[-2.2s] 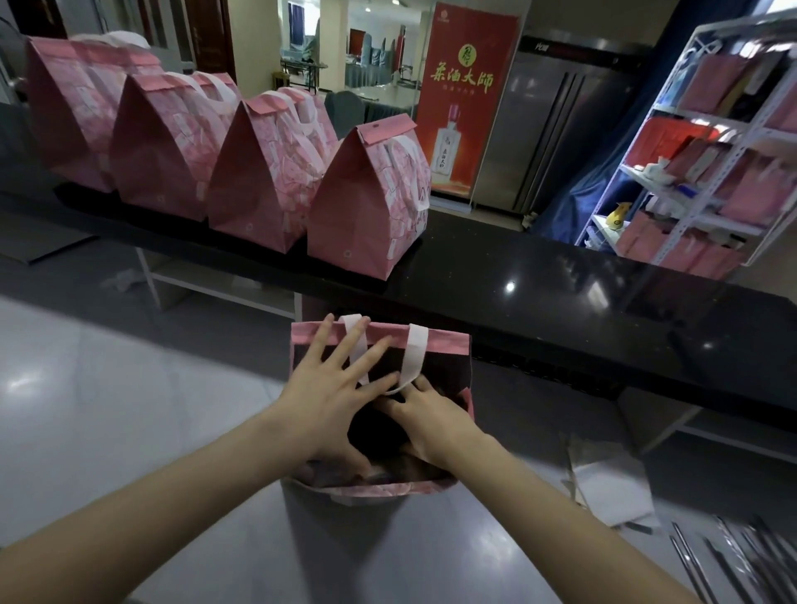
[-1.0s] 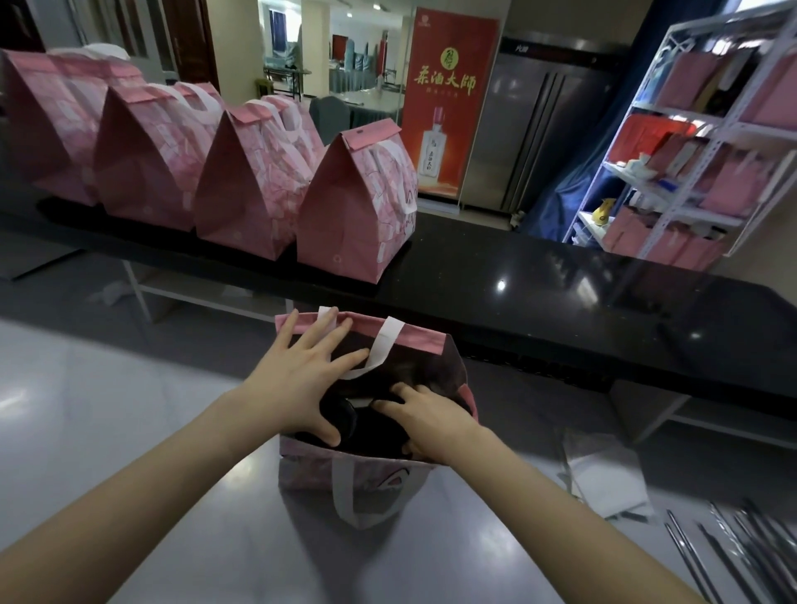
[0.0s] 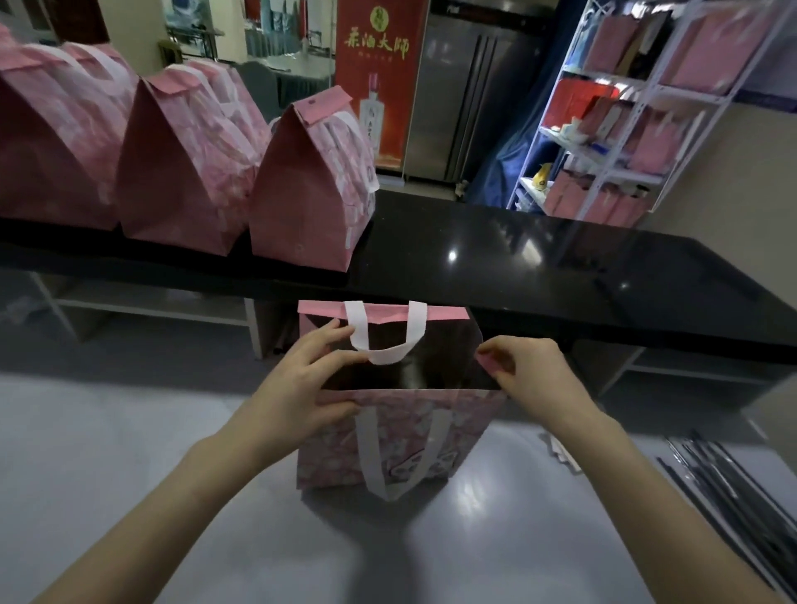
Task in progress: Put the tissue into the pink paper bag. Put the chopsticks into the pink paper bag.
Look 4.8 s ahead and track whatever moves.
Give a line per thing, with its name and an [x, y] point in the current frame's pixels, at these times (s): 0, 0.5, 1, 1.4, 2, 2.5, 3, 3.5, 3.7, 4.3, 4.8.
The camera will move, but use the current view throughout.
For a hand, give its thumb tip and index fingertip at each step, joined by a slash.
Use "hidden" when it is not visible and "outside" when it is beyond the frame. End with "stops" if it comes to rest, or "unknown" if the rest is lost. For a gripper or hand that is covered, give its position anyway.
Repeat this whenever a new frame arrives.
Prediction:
pink gift bag with white handles: [392, 408] [366, 416] [366, 416] [366, 416] [366, 416] [366, 416] [366, 416] [366, 416] [372, 428] [379, 431] [339, 422]
white tissue bunch: [588, 431] [588, 431] [588, 431] [579, 441] [580, 427] [584, 425] [609, 384] [448, 332] [392, 350] [394, 387] [394, 387]
left hand: [356, 405]/[369, 355] [507, 400]/[496, 380] [593, 439]/[588, 421] [576, 428]/[567, 412] [573, 428]/[575, 421] [586, 433]/[588, 422] [637, 389]/[637, 360] [391, 349]/[393, 311] [383, 403]/[365, 313] [403, 378]/[395, 303] [633, 456]/[646, 449]
right hand: [485, 362]/[476, 349] [571, 384]/[558, 371] [635, 441]/[620, 418] [595, 429]/[583, 397] [611, 424]/[604, 420] [619, 423]/[617, 410] [661, 388]/[656, 370] [509, 320]/[506, 309] [450, 333]/[437, 331] [457, 374]/[449, 344] [660, 498]/[658, 476]

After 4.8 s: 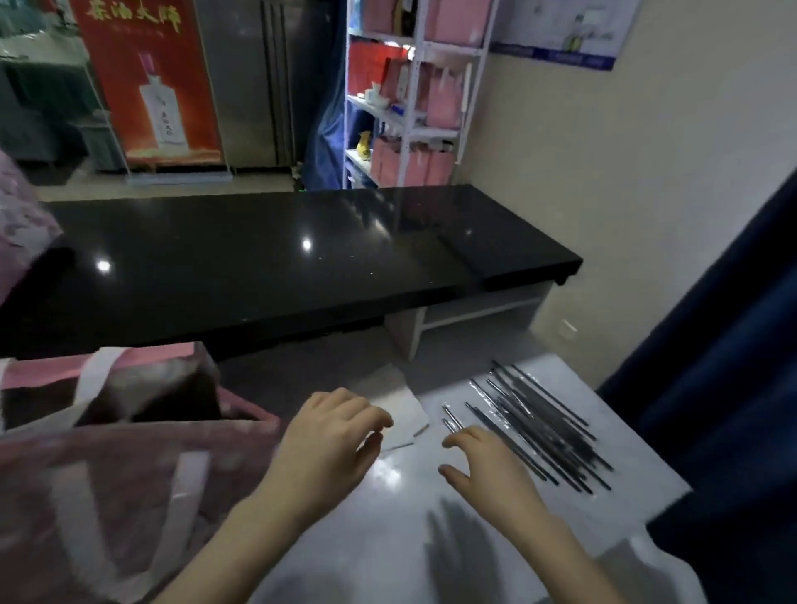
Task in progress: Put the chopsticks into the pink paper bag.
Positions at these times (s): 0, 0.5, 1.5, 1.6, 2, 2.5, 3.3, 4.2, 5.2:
pink gift bag with white handles: [124, 479] [124, 479] [124, 479] [124, 479] [124, 479] [124, 479] [124, 479] [191, 445] [191, 466]
pair of wrapped black chopsticks: [453, 423] [486, 457] [509, 455] [507, 457] [480, 459] [327, 397] [61, 466] hidden hidden
left hand: [380, 447]/[388, 437] [479, 445]/[489, 428] [494, 437]/[492, 438] [484, 448]/[485, 447] [450, 456]/[452, 458] [305, 420]/[314, 393] outside outside outside
right hand: [438, 462]/[440, 437] [482, 469]/[494, 451] [533, 488]/[530, 475] [531, 489]/[529, 476] [499, 483]/[498, 475] [367, 393]/[351, 382] [123, 433]/[94, 436] [107, 387]/[94, 357] [126, 419]/[122, 394]

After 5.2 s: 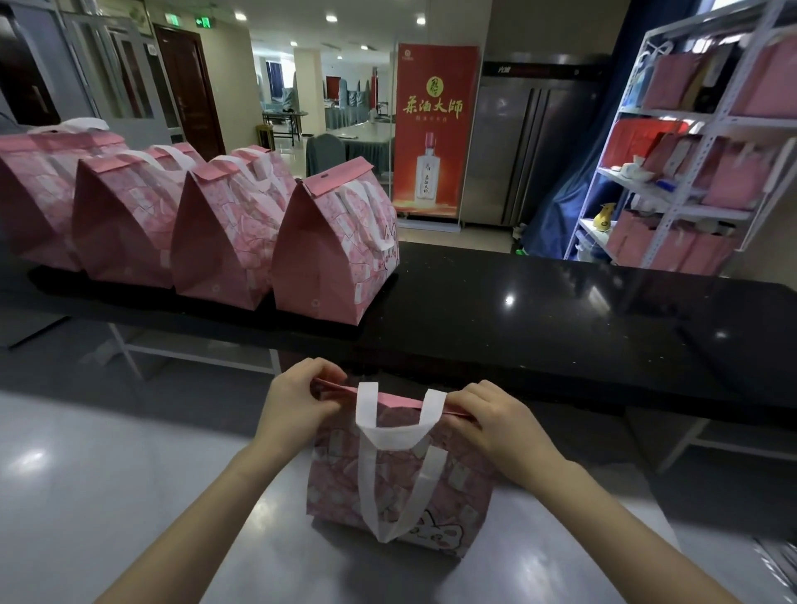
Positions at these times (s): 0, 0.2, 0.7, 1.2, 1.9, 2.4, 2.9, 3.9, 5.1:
pink gift bag with white handles: [401, 467] [400, 470] [404, 471] [403, 477] [403, 484] [402, 487] [405, 481] [414, 505] [302, 540]
left hand: [342, 403]/[345, 385] [336, 400]/[337, 391] [314, 419]/[333, 427] [335, 426]/[337, 416] [386, 422]/[385, 418] [396, 431]/[389, 423] [316, 445]/[310, 447] outside/[356, 556] outside
right hand: [443, 417]/[439, 396] [455, 444]/[444, 401] [472, 428]/[470, 418] [482, 429]/[476, 425] [430, 426]/[419, 424] [422, 430]/[414, 424] [481, 422]/[471, 422] outside/[461, 572] outside

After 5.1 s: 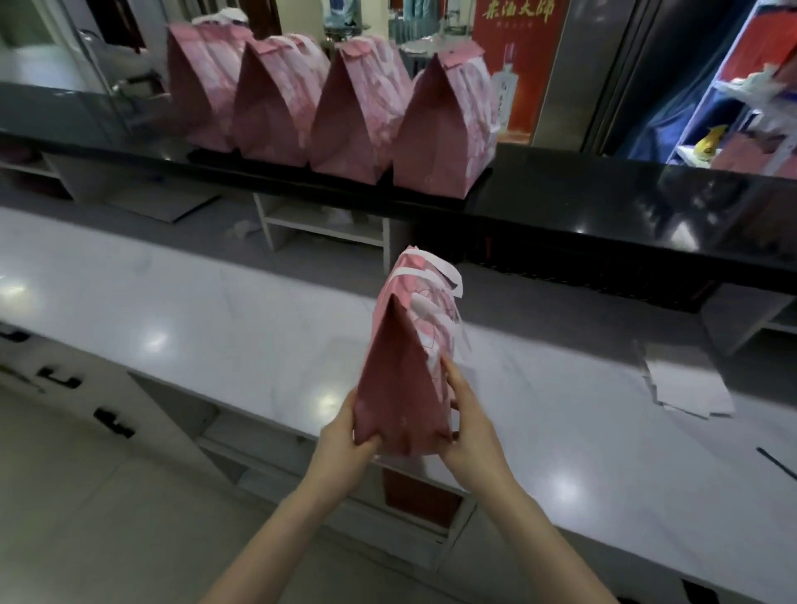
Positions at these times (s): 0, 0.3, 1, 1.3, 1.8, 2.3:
pink gift bag with white handles: [408, 361] [252, 329] outside outside [75, 75] [116, 82]
left hand: [377, 442]/[378, 386] [230, 415]/[220, 358] outside outside [60, 125]/[56, 88] [102, 124]/[101, 87]
right hand: [427, 434]/[443, 354] [292, 401]/[283, 320] [38, 220]/outside [48, 160]/[19, 76] [110, 132]/[93, 69] [134, 134]/[124, 75]

